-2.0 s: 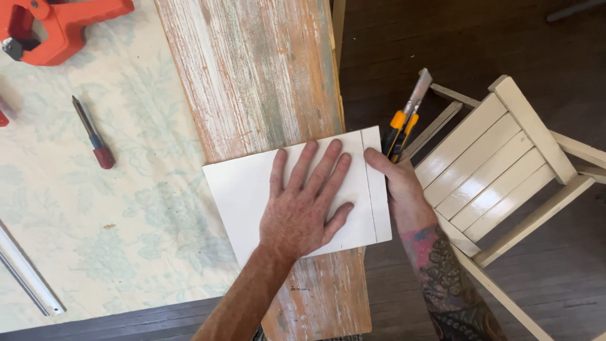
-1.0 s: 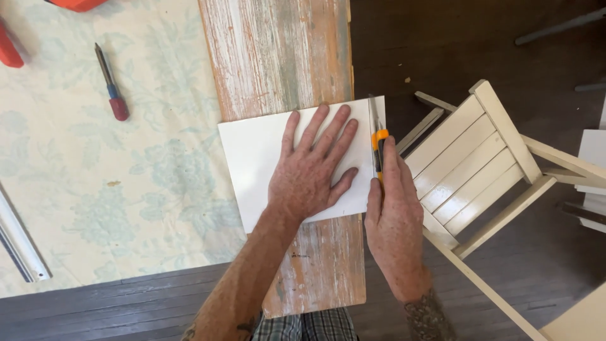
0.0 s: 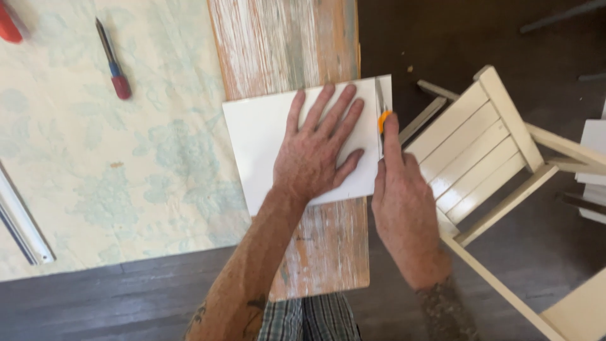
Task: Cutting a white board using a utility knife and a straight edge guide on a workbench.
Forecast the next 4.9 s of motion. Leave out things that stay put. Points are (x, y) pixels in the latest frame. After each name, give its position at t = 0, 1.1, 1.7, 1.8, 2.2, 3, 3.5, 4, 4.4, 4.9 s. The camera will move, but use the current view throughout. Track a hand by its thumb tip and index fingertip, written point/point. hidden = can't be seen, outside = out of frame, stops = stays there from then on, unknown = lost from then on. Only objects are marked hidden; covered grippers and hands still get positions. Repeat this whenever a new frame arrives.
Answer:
white board: (312, 145) (316, 143) (320, 141) (322, 140) (317, 135) (312, 134) (313, 133) (325, 143) (327, 137) (327, 138)
orange and black utility knife: (383, 129) (398, 254) (399, 181) (403, 182) (380, 179) (379, 135) (378, 179) (374, 183) (381, 177) (381, 198)
left hand: (364, 149)/(361, 98) (367, 147)/(364, 96) (403, 110)/(406, 74) (402, 116)/(405, 86) (395, 113)/(412, 86) (388, 117)/(398, 92) (390, 111)/(397, 97) (353, 161)/(395, 121) (352, 170)/(395, 122) (350, 173)/(391, 125)
right hand: (379, 165)/(391, 116) (397, 283)/(405, 239) (359, 181)/(399, 178) (358, 182)/(401, 180) (369, 196)/(392, 169) (374, 163)/(389, 127) (372, 207)/(388, 172) (369, 220)/(372, 172) (371, 213)/(380, 166) (375, 231)/(380, 187)

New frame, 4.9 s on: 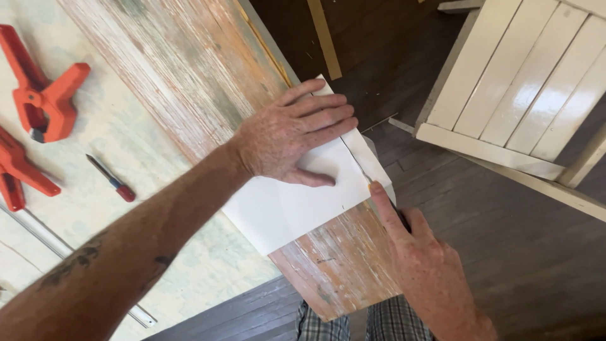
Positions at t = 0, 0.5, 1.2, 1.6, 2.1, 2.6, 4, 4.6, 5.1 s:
white board: (294, 166) (295, 162) (294, 167) (286, 174) (277, 166) (279, 161) (286, 161) stops
orange and black utility knife: (385, 199) (404, 228) (412, 237) (384, 191) (347, 145) (336, 131) (434, 245) (341, 129) (338, 127)
left hand: (335, 189)/(358, 120) (334, 187)/(359, 126) (345, 212)/(377, 149) (339, 145)/(349, 89) (343, 152)/(322, 55) (340, 159)/(322, 53) (337, 147)/(337, 83) (336, 144)/(328, 79) (338, 147)/(330, 78)
right hand: (394, 235)/(375, 191) (426, 271)/(398, 227) (430, 274)/(406, 230) (392, 233)/(390, 186) (359, 180)/(351, 135) (348, 163)/(339, 120) (438, 274)/(433, 225) (354, 160)/(344, 119) (354, 157)/(339, 119)

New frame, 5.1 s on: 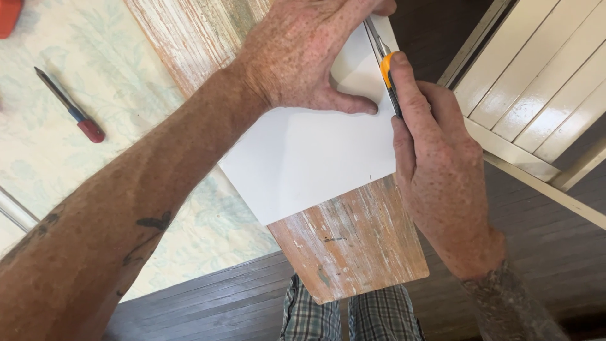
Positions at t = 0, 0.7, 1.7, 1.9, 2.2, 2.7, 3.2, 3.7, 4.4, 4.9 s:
white board: (306, 114) (306, 114) (314, 112) (316, 111) (310, 112) (308, 117) (316, 116) (315, 107) (315, 110) (318, 104)
orange and black utility knife: (389, 76) (388, 78) (426, 189) (435, 206) (453, 193) (399, 113) (414, 162) (436, 226) (440, 80) (408, 87)
left hand: (369, 108)/(385, 10) (369, 106)/(384, 14) (373, 101)/(391, 15) (376, 100)/(392, 15) (370, 107)/(386, 26) (374, 105)/(387, 27) (374, 104)/(391, 19) (373, 105)/(390, 17) (384, 99)/outside (386, 96)/outside
right hand: (397, 118)/(398, 63) (394, 117)/(395, 63) (432, 228)/(437, 183) (442, 250)/(443, 196) (447, 237)/(457, 187) (404, 152)/(411, 95) (415, 202)/(422, 149) (446, 264)/(447, 220) (408, 118)/(402, 111) (406, 122)/(417, 66)

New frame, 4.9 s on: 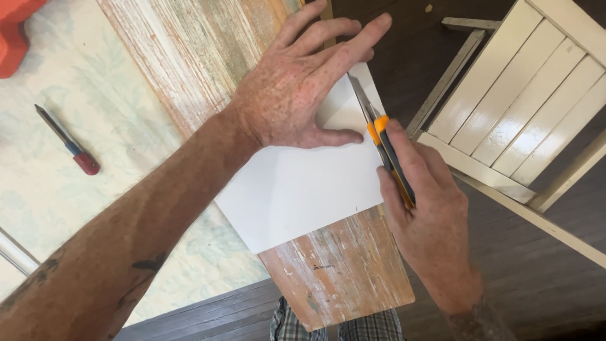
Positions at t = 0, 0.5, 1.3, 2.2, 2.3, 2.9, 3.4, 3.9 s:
white board: (303, 153) (300, 153) (298, 155) (300, 151) (300, 150) (235, 187) (232, 188) (229, 188)
orange and black utility knife: (383, 142) (372, 124) (371, 122) (419, 240) (424, 258) (391, 192) (294, 153) (286, 154)
left hand: (366, 143)/(375, 20) (362, 141)/(373, 20) (360, 144)/(374, 22) (360, 133)/(368, 68) (357, 135)/(366, 65) (306, 199)/(273, 113) (321, 238)/(275, 144) (318, 236)/(274, 151)
right hand: (382, 172)/(390, 125) (376, 160)/(378, 109) (377, 157)/(376, 105) (424, 277)/(424, 232) (436, 291)/(430, 248) (374, 227)/(404, 172) (306, 189)/(297, 137) (302, 188)/(287, 134)

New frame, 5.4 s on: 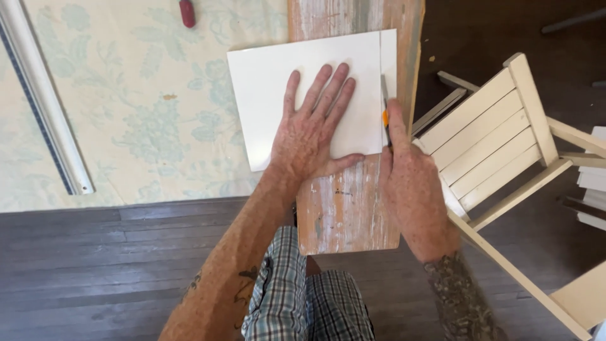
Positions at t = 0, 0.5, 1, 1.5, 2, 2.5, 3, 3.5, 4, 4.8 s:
orange and black utility knife: (386, 123) (385, 165) (383, 199) (400, 128) (388, 83) (387, 81) (388, 81) (386, 81) (386, 82) (385, 113)
right hand: (382, 154)/(394, 103) (382, 192)/(395, 146) (376, 225)/(388, 184) (392, 155)/(415, 109) (383, 112)/(399, 61) (384, 110)/(399, 55) (385, 107)/(400, 53) (384, 107)/(398, 53) (384, 108)/(399, 53) (382, 144)/(389, 94)

